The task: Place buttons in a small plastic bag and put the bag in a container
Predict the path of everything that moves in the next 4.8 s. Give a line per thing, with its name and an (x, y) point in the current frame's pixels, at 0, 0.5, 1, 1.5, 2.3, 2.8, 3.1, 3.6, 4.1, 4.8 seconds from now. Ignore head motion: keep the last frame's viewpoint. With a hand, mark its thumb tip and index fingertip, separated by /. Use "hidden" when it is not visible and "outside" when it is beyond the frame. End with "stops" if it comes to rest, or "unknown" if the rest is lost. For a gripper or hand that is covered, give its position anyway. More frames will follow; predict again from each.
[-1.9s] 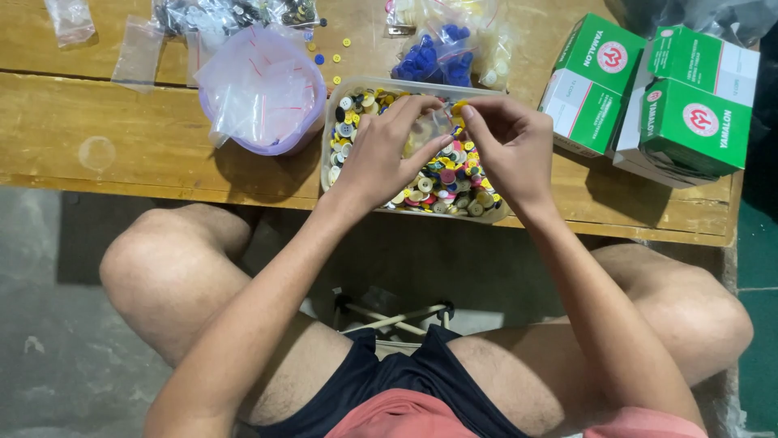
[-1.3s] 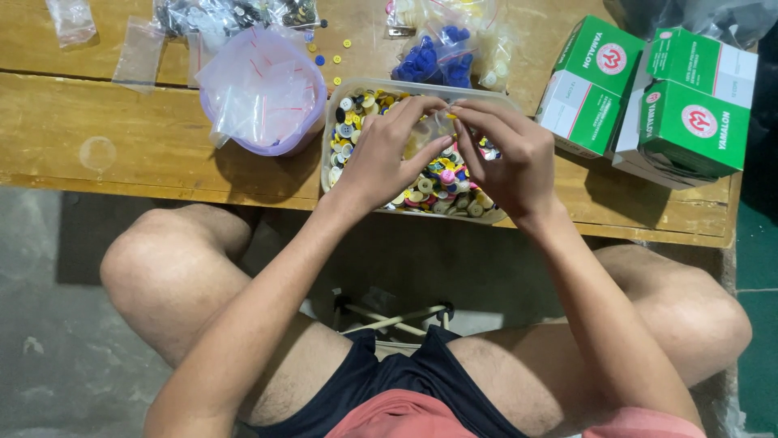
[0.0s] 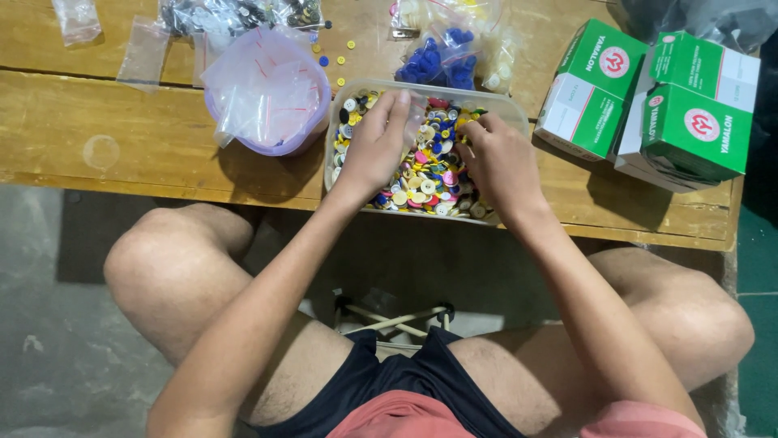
small clear plastic bag: (413, 119) (417, 118) (415, 118) (425, 126) (411, 114) (413, 115) (411, 119) (419, 139) (412, 126) (412, 125)
yellow button: hidden hidden (445, 135) (462, 111) hidden hidden hidden hidden hidden hidden
left hand: (407, 92)/(422, 101) (408, 97)/(424, 102) (441, 135)/(430, 102) (458, 120)/(457, 117) (443, 112)/(439, 106) (443, 108)/(438, 102) (442, 113)/(437, 105) (443, 152)/(440, 124) (440, 137)/(440, 112) (443, 132)/(444, 105)
right hand: (462, 145)/(464, 130) (460, 145)/(459, 138) (440, 143)/(443, 134) (467, 110)/(463, 100) (471, 142)/(463, 134) (477, 136)/(471, 131) (463, 156)/(458, 141) (459, 153)/(451, 144) (450, 140)/(443, 123) (447, 143)/(446, 123)

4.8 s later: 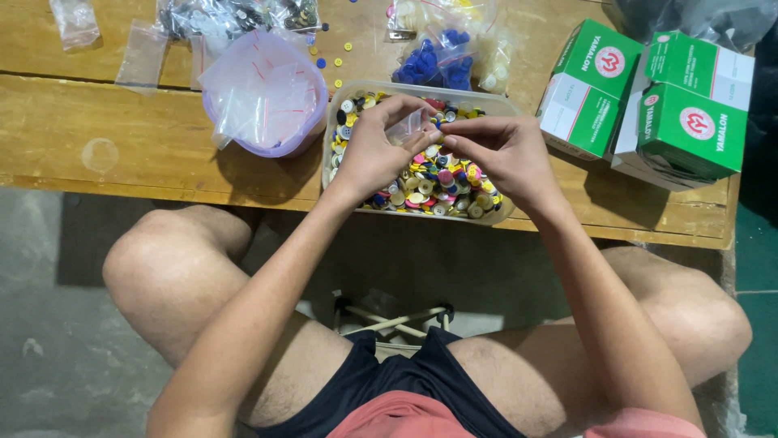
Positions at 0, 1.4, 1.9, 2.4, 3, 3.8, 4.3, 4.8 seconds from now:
small clear plastic bag: (407, 127) (395, 125) (391, 121) (395, 122) (407, 120) (417, 148) (395, 115) (404, 142)
yellow button: hidden hidden (441, 138) (439, 136) (457, 115) hidden hidden hidden
left hand: (439, 133)/(439, 106) (420, 138)/(419, 119) (428, 134)/(418, 111) (435, 132)/(424, 121) (458, 137)/(442, 104) (445, 156)/(443, 137) (433, 127)/(398, 113) (410, 169)/(403, 136)
right hand: (443, 145)/(441, 124) (458, 175)/(450, 167) (442, 152)/(442, 144) (438, 142)/(442, 129) (453, 120)/(460, 105) (443, 147)/(422, 131) (476, 166)/(470, 159) (463, 165)/(460, 164)

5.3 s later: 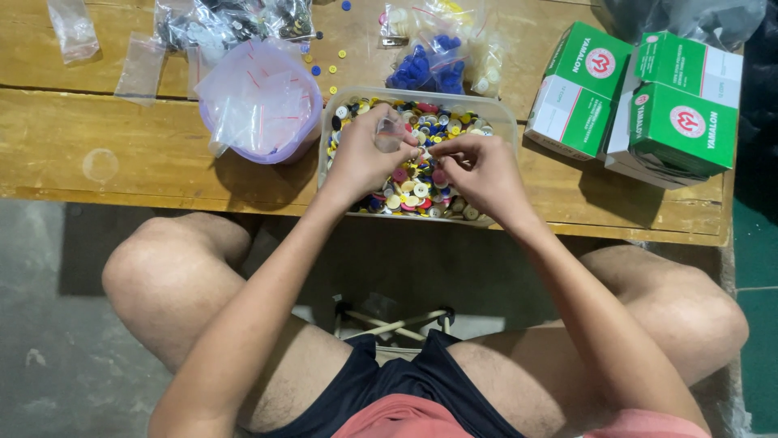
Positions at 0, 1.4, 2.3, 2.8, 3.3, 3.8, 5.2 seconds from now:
small clear plastic bag: (390, 134) (411, 146) (399, 142) (386, 134) (375, 133) (383, 141) (394, 136)
left hand: (417, 156)/(409, 139) (436, 163)/(426, 150) (397, 157)/(393, 140) (390, 141)/(387, 133) (373, 156)/(369, 132) (382, 161)/(377, 136) (417, 142)/(412, 141)
right hand: (444, 160)/(430, 148) (429, 151)/(415, 140) (444, 148)/(442, 144) (442, 141)/(434, 135) (437, 138)/(438, 132) (423, 160)/(425, 153) (427, 152)/(416, 145)

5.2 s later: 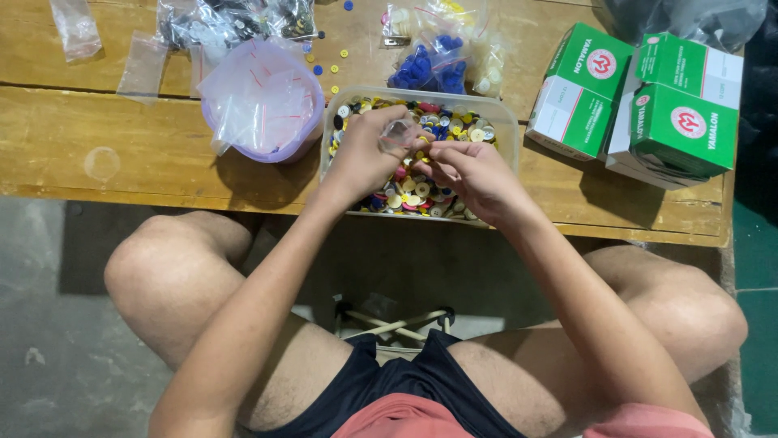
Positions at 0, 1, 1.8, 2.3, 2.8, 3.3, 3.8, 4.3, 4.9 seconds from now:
small clear plastic bag: (397, 136) (414, 150) (413, 136) (394, 114) (382, 113) (394, 120) (387, 110) (393, 120) (391, 121)
yellow button: (424, 141) (447, 122) hidden hidden hidden hidden hidden hidden hidden
left hand: (420, 143)/(416, 141) (448, 172)/(428, 153) (440, 149)/(431, 137) (425, 121)/(402, 84) (406, 105)/(377, 118) (416, 115)/(401, 128) (415, 114)/(392, 112) (415, 122)/(395, 133) (410, 133)/(392, 136)
right hand: (430, 153)/(419, 146) (460, 138)/(438, 115) (446, 121)/(440, 114) (452, 147)/(464, 135) (470, 154)/(476, 128) (434, 147)/(417, 138) (430, 143)/(415, 139) (408, 158)/(398, 143) (418, 159)/(411, 146)

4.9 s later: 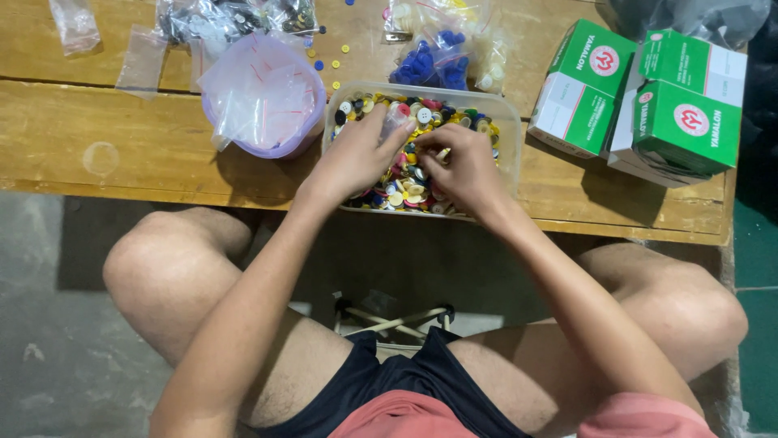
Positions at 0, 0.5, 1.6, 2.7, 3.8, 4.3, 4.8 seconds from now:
small clear plastic bag: (395, 118) (408, 125) (387, 115) (386, 114) (381, 101) (414, 140) (383, 98)
yellow button: hidden hidden hidden (418, 133) (439, 117) hidden hidden
left hand: (414, 131)/(395, 133) (430, 140)/(421, 123) (420, 138)/(386, 103) (413, 139)/(398, 119) (422, 123)/(404, 110) (438, 158)/(442, 130) (414, 94)/(409, 87)
right hand: (421, 157)/(415, 144) (444, 126)/(445, 109) (419, 159)/(406, 145) (421, 148)/(417, 130) (438, 125)/(443, 111) (429, 142)/(425, 129) (435, 159)/(436, 148)

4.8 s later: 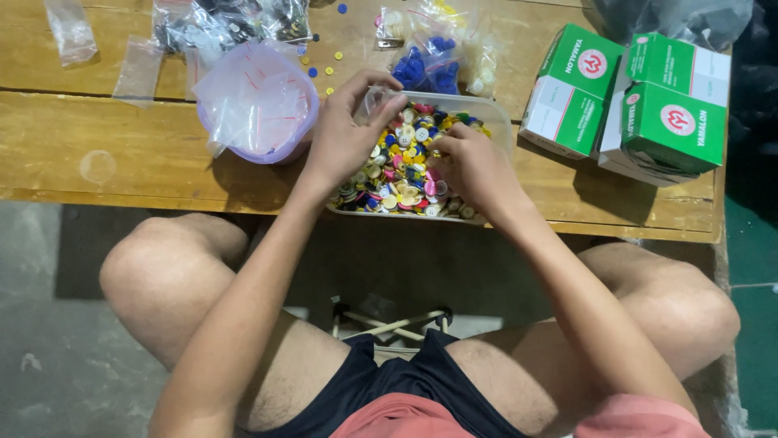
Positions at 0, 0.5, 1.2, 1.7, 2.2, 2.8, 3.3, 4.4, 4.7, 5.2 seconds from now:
small clear plastic bag: (377, 103) (389, 111) (394, 136) (389, 123) (387, 119) (383, 115) (384, 117) (403, 154) (402, 149) (406, 129)
yellow button: hidden hidden hidden hidden hidden (425, 127) (429, 128) (408, 146) hidden hidden
left hand: (407, 98)/(403, 92) (420, 107)/(403, 104) (416, 148)/(396, 119) (412, 146)/(406, 103) (422, 141)/(414, 103) (418, 124)/(411, 100) (422, 130)/(414, 105) (433, 167)/(429, 154) (433, 165)/(425, 157) (430, 140)/(424, 127)
right hand: (431, 163)/(431, 152) (434, 147)/(435, 146) (423, 147)/(420, 152) (422, 138)/(422, 134) (417, 160)/(415, 151) (432, 136)/(429, 131) (434, 130)/(433, 123) (420, 153)/(412, 150) (423, 157)/(406, 147) (434, 124)/(432, 118)

